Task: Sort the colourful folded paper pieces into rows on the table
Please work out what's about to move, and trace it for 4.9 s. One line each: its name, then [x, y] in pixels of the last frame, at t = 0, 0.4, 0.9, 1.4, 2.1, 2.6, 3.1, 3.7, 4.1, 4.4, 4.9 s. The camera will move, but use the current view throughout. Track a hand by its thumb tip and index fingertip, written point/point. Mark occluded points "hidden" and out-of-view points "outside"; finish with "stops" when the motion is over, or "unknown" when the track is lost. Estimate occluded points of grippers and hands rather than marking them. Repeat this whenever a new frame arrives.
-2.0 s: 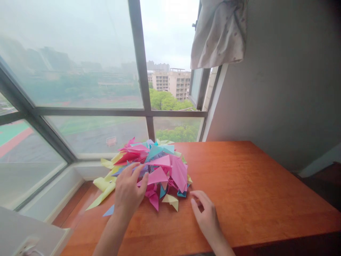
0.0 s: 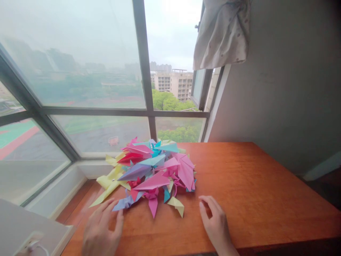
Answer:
left hand: [120, 211]/[119, 200] [120, 201]/[123, 196] [176, 224]/[182, 226] [184, 218]/[185, 226] [184, 214]/[186, 221] stops
right hand: [202, 205]/[198, 202] [184, 214]/[178, 212] [184, 211]/[180, 214] [187, 208]/[182, 215] stops

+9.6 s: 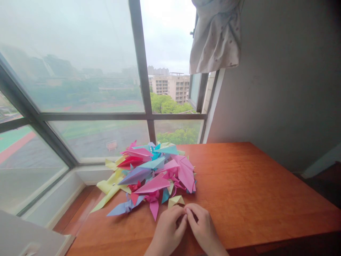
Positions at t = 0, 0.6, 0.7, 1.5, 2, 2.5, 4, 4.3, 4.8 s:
pink paper plane: [185, 174] [185, 174] [185, 174] [185, 174] [185, 174] [185, 174] [214, 182] [203, 160] [200, 149]
left hand: [186, 216]/[188, 222] [186, 215]/[188, 222] [186, 216]/[188, 223] [185, 216]/[188, 223] [185, 216]/[188, 222] [183, 218]/[187, 222] [185, 221]/[188, 225] [187, 226]/[190, 228] [182, 225]/[187, 225]
right hand: [188, 210]/[183, 215] [188, 210]/[183, 215] [188, 210]/[183, 214] [188, 209]/[183, 215] [188, 209]/[183, 214] [198, 192]/[195, 190] [220, 190]/[220, 192] [209, 166]/[208, 167] [203, 153]/[204, 152]

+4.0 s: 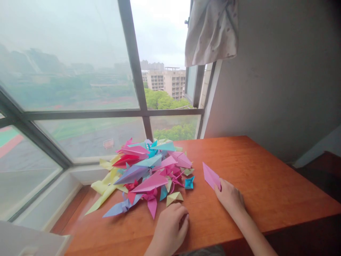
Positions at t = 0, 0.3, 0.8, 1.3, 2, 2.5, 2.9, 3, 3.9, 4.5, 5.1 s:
pink paper plane: [212, 177] [201, 156] [198, 144] stops
light blue paper plane: [165, 146] [165, 146] [165, 146] [165, 146] [165, 146] [165, 146] [165, 148] [164, 147] [200, 193] [198, 202] [215, 170]
left hand: [183, 217]/[187, 222] [186, 222]/[189, 224] [181, 221]/[186, 220] [182, 221]/[186, 221] [183, 220]/[188, 220] [184, 220]/[189, 220] [184, 221]/[188, 221] [184, 221]/[188, 221] [180, 209]/[182, 214] [180, 209]/[184, 205] [181, 211]/[186, 207]
right hand: [218, 185]/[218, 187] [206, 161]/[206, 162] [200, 148]/[201, 148] [200, 148]/[202, 144] [202, 150]/[201, 148] [198, 158]/[196, 156] [175, 143]/[177, 140] [171, 142]/[173, 138] [220, 193]/[217, 193] [217, 203]/[214, 202] [227, 179]/[227, 180]

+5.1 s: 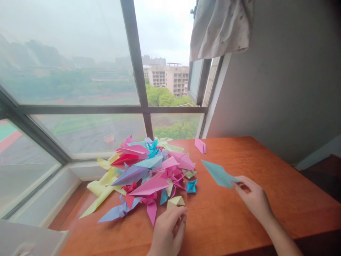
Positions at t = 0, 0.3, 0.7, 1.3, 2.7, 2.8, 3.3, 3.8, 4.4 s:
light blue paper plane: [220, 174] [219, 153] [211, 146] stops
pink paper plane: [184, 161] [184, 161] [184, 161] [184, 161] [184, 161] [184, 161] [184, 161] [184, 161] [194, 161]
left hand: [182, 218]/[188, 214] [185, 226]/[194, 218] [184, 226]/[194, 220] [182, 226]/[193, 220] [183, 228]/[192, 225] [184, 228]/[192, 226] [204, 236]/[198, 238] [200, 238]/[199, 236] [192, 231]/[199, 230]
right hand: [232, 183]/[232, 184] [225, 159]/[226, 162] [215, 151]/[215, 151] [214, 148]/[215, 148] [216, 147]/[216, 146] [218, 147]/[218, 144] [215, 152]/[214, 149] [193, 162]/[191, 163] [206, 167]/[205, 166]

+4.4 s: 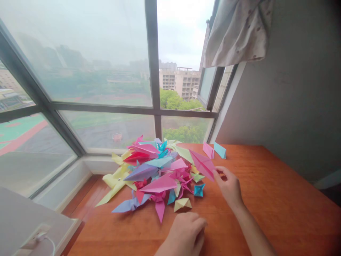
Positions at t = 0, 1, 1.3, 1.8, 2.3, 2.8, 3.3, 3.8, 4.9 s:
pink paper plane: [203, 165] [225, 184] [231, 179] [236, 148] [231, 149] stops
left hand: [198, 233]/[205, 233] [198, 231]/[206, 234] [197, 233]/[205, 233] [196, 231]/[202, 232] [198, 229]/[201, 233] [199, 230]/[201, 233] [197, 231]/[202, 233] [198, 235]/[202, 236] [154, 180]/[155, 185]
right hand: [215, 171]/[214, 171] [235, 192]/[236, 194] [238, 186]/[240, 190] [239, 155]/[240, 157] [235, 155]/[236, 154] [236, 155]/[236, 155] [241, 152]/[242, 152] [245, 162]/[244, 161] [235, 166]/[233, 166]

